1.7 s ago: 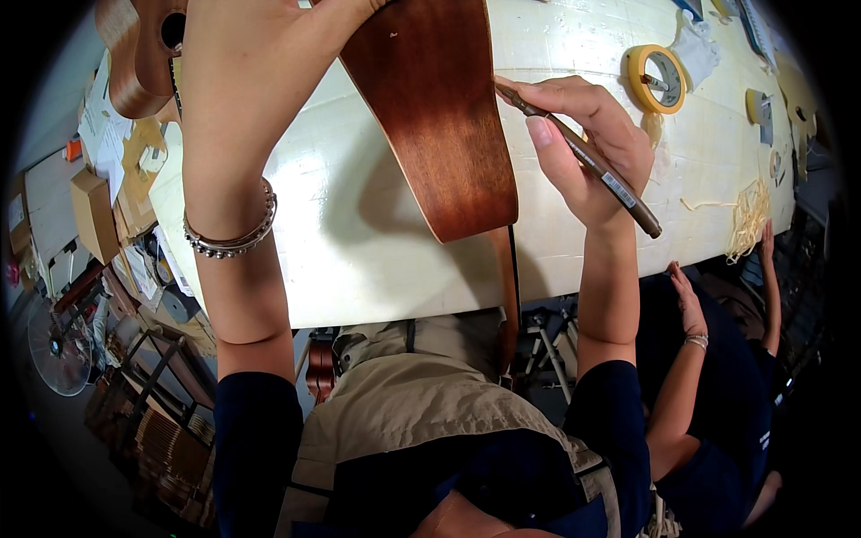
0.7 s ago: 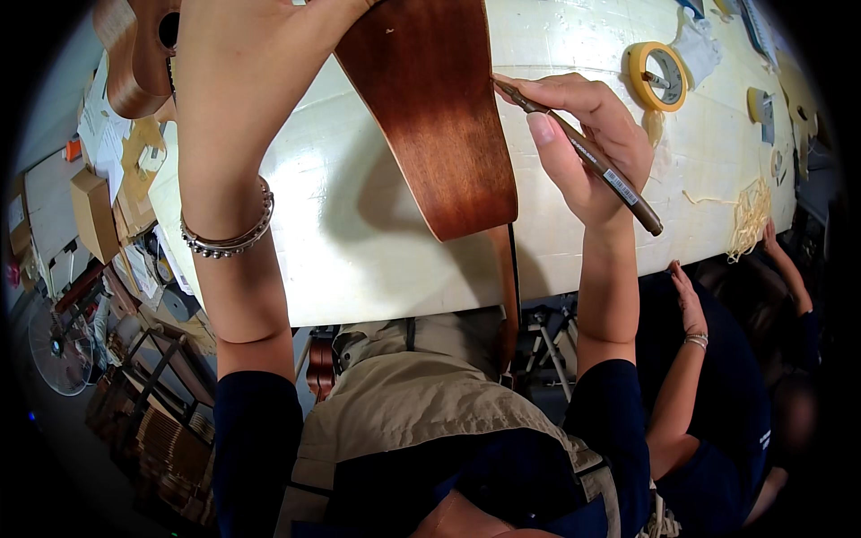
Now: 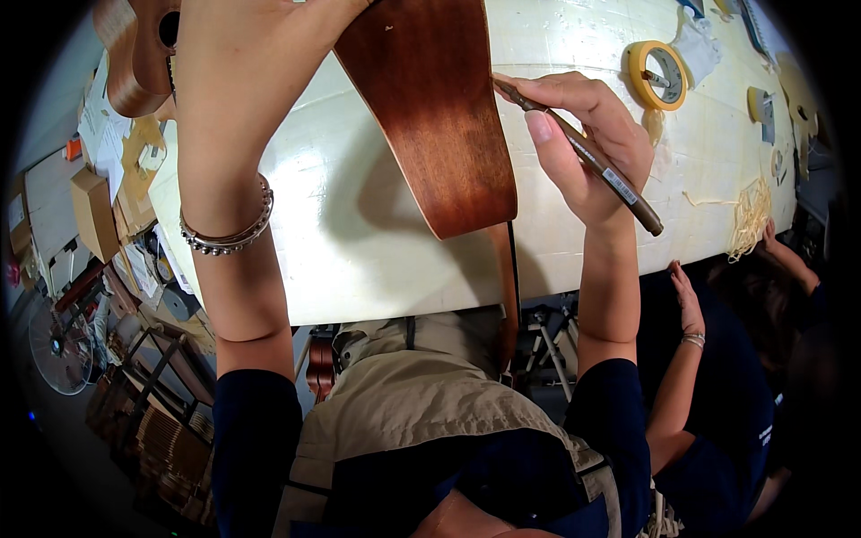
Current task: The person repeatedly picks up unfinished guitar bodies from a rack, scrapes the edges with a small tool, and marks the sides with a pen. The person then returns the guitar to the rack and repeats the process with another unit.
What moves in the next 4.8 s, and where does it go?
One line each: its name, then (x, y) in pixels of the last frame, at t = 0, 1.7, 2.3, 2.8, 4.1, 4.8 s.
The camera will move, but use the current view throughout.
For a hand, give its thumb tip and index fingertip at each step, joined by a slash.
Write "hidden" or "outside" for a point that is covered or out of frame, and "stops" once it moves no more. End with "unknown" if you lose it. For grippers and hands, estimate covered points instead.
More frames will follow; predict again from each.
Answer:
brown wooden ukulele: (435, 112) (425, 108) (425, 108) (375, 68) (442, 389) (409, 398)
brown marker pen: (585, 151) (615, 347) (645, 268) (671, 201) stops
left hand: outside (482, 279)/(458, 258) (540, 313)/(577, 267) (502, 240)/(509, 240) (426, 368)/(447, 368) (400, 252)/(406, 243)
right hand: (527, 118)/(524, 93) (634, 313)/(583, 312) (642, 230)/(627, 221) (514, 332)/(509, 325) (416, 416)/(414, 413) (385, 431)/(384, 431)

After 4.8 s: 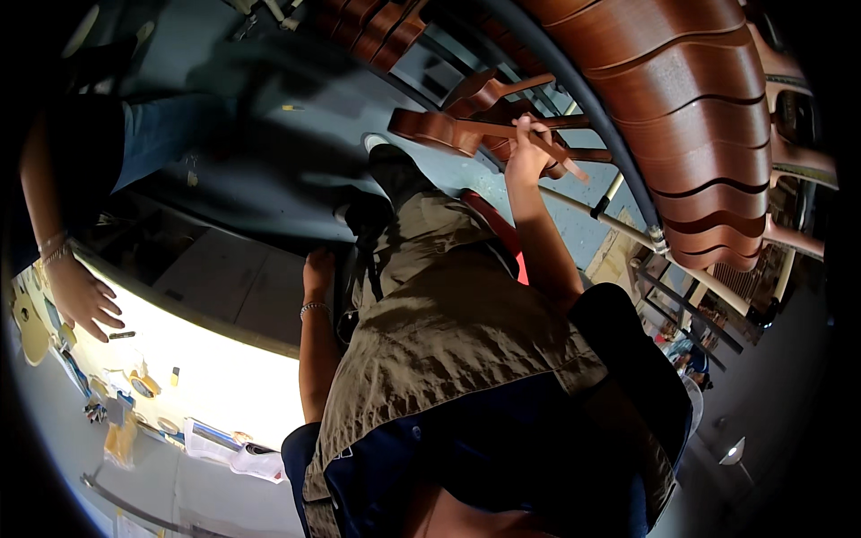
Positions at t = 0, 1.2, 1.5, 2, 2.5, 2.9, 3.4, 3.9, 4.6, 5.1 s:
brown wooden ukulele: (437, 132) (483, 101) (480, 100) hidden hidden hidden hidden hidden hidden hidden
brown wooden ukulele: hidden hidden hidden hidden hidden hidden (416, 142) (280, 321) (230, 428) (214, 436)
left hand: (330, 255)/(324, 251) (341, 269)/(331, 267) (349, 283)/(340, 281) (369, 276)/(357, 277) (384, 297)/(382, 302) (361, 274)/(355, 277) (374, 210)/(336, 201) (284, 343)/(276, 334) (320, 518)/(311, 512) (294, 507)/(288, 498)
right hand: (517, 122)/(523, 119) (539, 103)/(545, 97) (539, 86)/(545, 82) (434, 39)/(438, 31) (402, 17)/(401, 7) (422, 26)/(425, 16) (385, 93)/(378, 69) (269, 372)/(166, 337) (153, 318)/(172, 326) (143, 357)/(160, 364)

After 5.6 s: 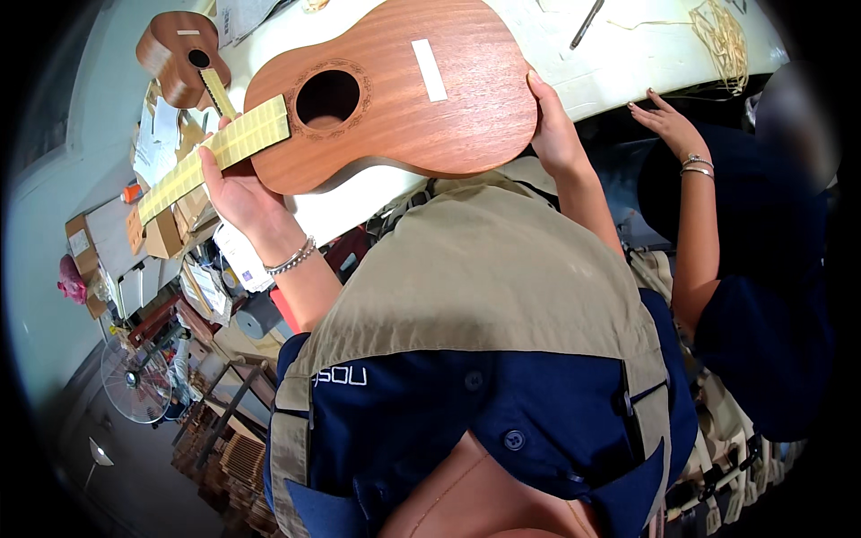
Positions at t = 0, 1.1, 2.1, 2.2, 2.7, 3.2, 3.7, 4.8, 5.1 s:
brown wooden ukulele: (377, 97) (372, 149) (331, 132) (337, 133) (352, 148) (327, 167) (318, 174) stops
scraper blade with yellow taped handle: (469, 22) (469, 22) (487, 23) (488, 26) outside (337, 13) (252, 99) (253, 104) (255, 107)
left hand: (200, 152)/(217, 132) (185, 154)/(221, 116) (126, 82)/(179, 41) (130, 84)/(187, 41) (154, 79)/(210, 43) (141, 95)/(189, 59) (139, 100)/(181, 63) (137, 109)/(178, 67) (133, 112)/(179, 68)
right hand: (534, 72)/(497, 62) (514, 39)/(505, 35) (503, 21)/(497, 16) (508, 24)/(502, 20) outside (299, 78)/(271, 66) (304, 79)/(278, 69) (304, 83)/(279, 71) (304, 84)/(289, 77)

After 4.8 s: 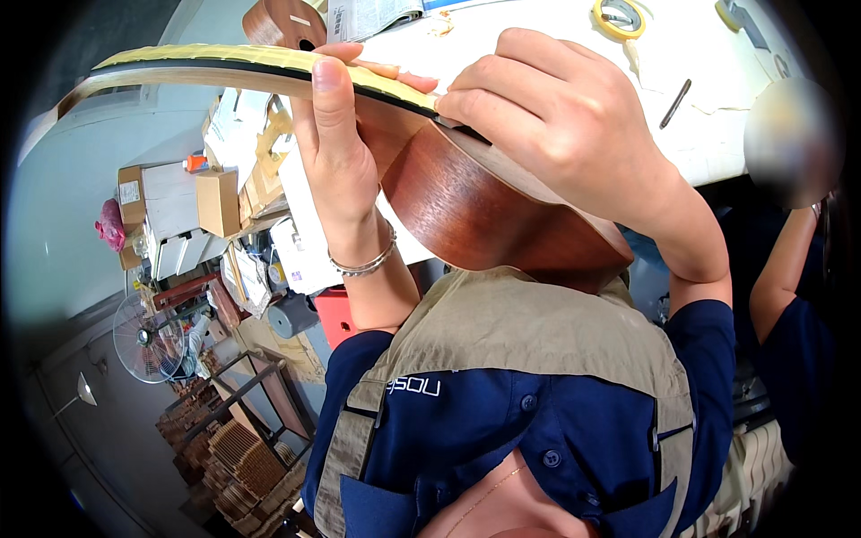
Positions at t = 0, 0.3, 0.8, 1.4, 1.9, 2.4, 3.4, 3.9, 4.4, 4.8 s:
brown wooden ukulele: (484, 213) (483, 213) (484, 208) (492, 198) (495, 202) (487, 216) (496, 190) (497, 145) (488, 113) (469, 125)
scraper blade with yellow taped handle: (449, 122) (450, 127) (495, 150) (615, 109) (610, 103) (558, 131) (598, 61) (596, 74) stops
left hand: (305, 71)/(353, 49) (297, 72)/(351, 50) (293, 68)/(348, 51) (279, 82)/(342, 55) (290, 84)/(346, 59) (290, 90)/(344, 60) (295, 88)/(346, 64) (244, 155)/(284, 64) (274, 147)/(294, 95) (266, 169)/(287, 133)
right hand: (488, 119)/(478, 101) (489, 120)/(484, 110) (540, 151)/(526, 131) (600, 69)/(560, 50) (574, 96)/(529, 87) (493, 140)/(483, 117) (579, 79)/(576, 57) (604, 129)/(570, 139) (570, 163)/(586, 120) (568, 166)/(592, 109)

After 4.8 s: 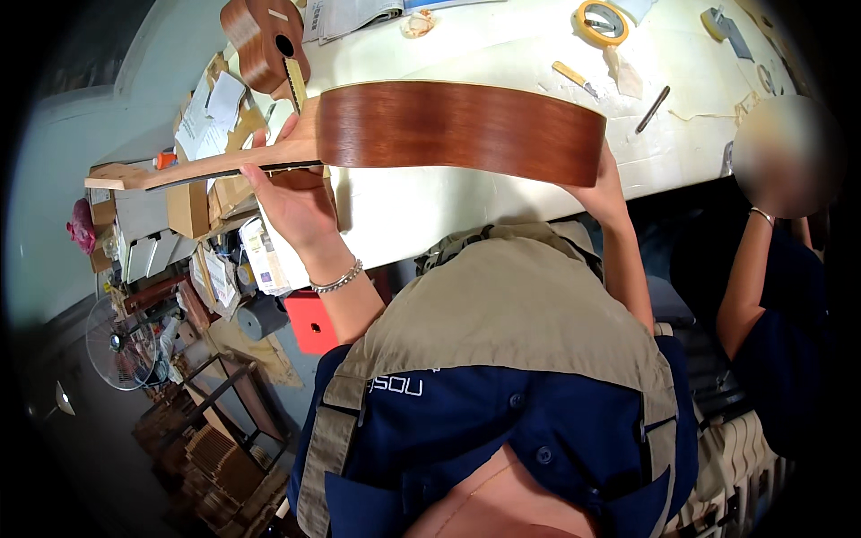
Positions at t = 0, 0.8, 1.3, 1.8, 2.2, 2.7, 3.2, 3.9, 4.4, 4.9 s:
brown wooden ukulele: (451, 128) (465, 141) (420, 103) (421, 73) (421, 73) (421, 73) (438, 78) (441, 85) stops
brown marker pen: (652, 109) (652, 109) (665, 102) (594, 121) (520, 184) (597, 117) (476, 89) (469, 93) stops
brown pen cap: hidden hidden hidden hidden (488, 210) (414, 208) (438, 222) stops
left hand: (239, 169)/(262, 131) (273, 178)/(275, 150) (383, 229)/(410, 207) (444, 193)/(462, 177) (486, 223)/(471, 211) (431, 219)/(417, 212) (458, 220)/(442, 215) stops
right hand: (547, 170)/(572, 114) (526, 166)/(547, 121) (642, 93)/(660, 94) (597, 125)/(590, 124) (503, 186)/(503, 207) (603, 100)/(587, 90) (475, 84)/(476, 61) (463, 81)/(468, 65) stops

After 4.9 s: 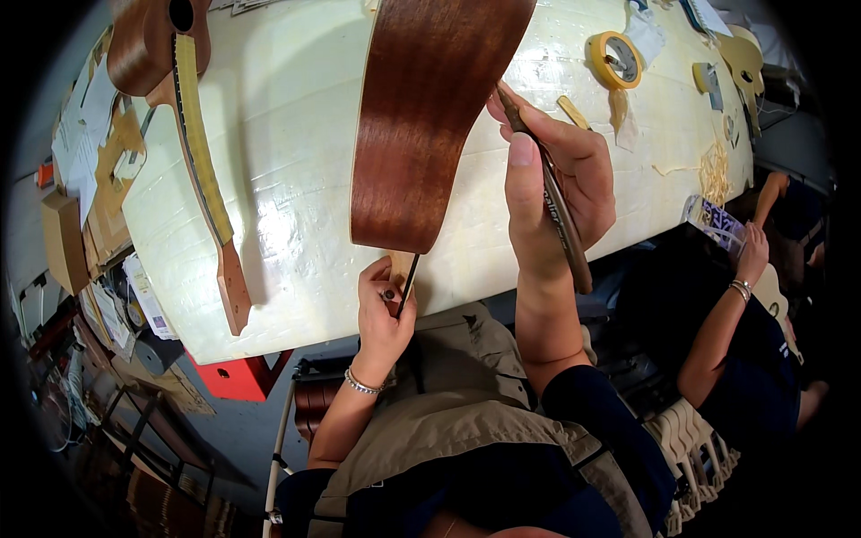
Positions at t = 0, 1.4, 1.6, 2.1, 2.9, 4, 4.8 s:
brown marker pen: (549, 188) (536, 200) (537, 200) (539, 199) (526, 214) (529, 228) (526, 224)
right hand: (510, 137)/(528, 116) (500, 154)/(514, 130) unknown

